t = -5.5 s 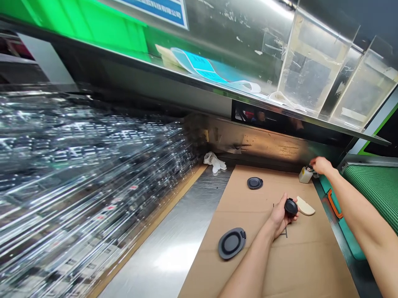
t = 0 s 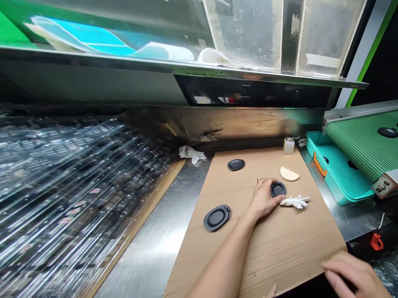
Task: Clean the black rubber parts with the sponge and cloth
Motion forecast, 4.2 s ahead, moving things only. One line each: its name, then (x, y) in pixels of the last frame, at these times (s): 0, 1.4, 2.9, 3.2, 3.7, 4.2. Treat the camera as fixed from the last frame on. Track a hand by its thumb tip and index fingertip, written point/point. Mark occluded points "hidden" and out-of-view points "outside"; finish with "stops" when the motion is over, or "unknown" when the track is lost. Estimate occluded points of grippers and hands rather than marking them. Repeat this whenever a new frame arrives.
small dispenser bottle with yellow label: (289, 147) (257, 173) (264, 177) (270, 179) stops
metal pump cap with tube: (290, 138) (260, 168) (272, 164) (278, 167) (277, 167) (271, 168)
left hand: (282, 197)/(279, 183) (269, 180)/(259, 166) (278, 184)/(267, 172) (283, 189)/(274, 174) (279, 182)/(273, 171) (286, 185)/(272, 170)
right hand: (324, 266)/(315, 258) (261, 175)/(259, 167) (271, 171)/(274, 160) (278, 177)/(275, 160) (273, 170)/(280, 166) (271, 166)/(276, 172)

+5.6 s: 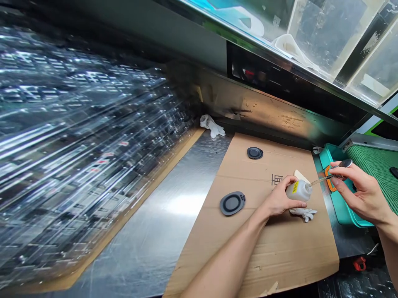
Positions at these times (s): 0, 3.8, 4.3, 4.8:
small dispenser bottle with yellow label: (298, 192) (291, 184) stops
metal pump cap with tube: (335, 170) (323, 213) stops
large translucent squeeze bottle: hidden hidden outside (365, 270)

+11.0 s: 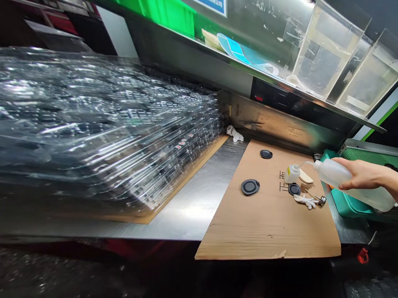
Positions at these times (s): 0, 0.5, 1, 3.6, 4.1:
large translucent squeeze bottle: (354, 183) (366, 216) outside hidden hidden
right hand: (340, 188)/(330, 163) (358, 222)/(360, 198) outside (315, 274)/(309, 275) (332, 220)/(327, 206)

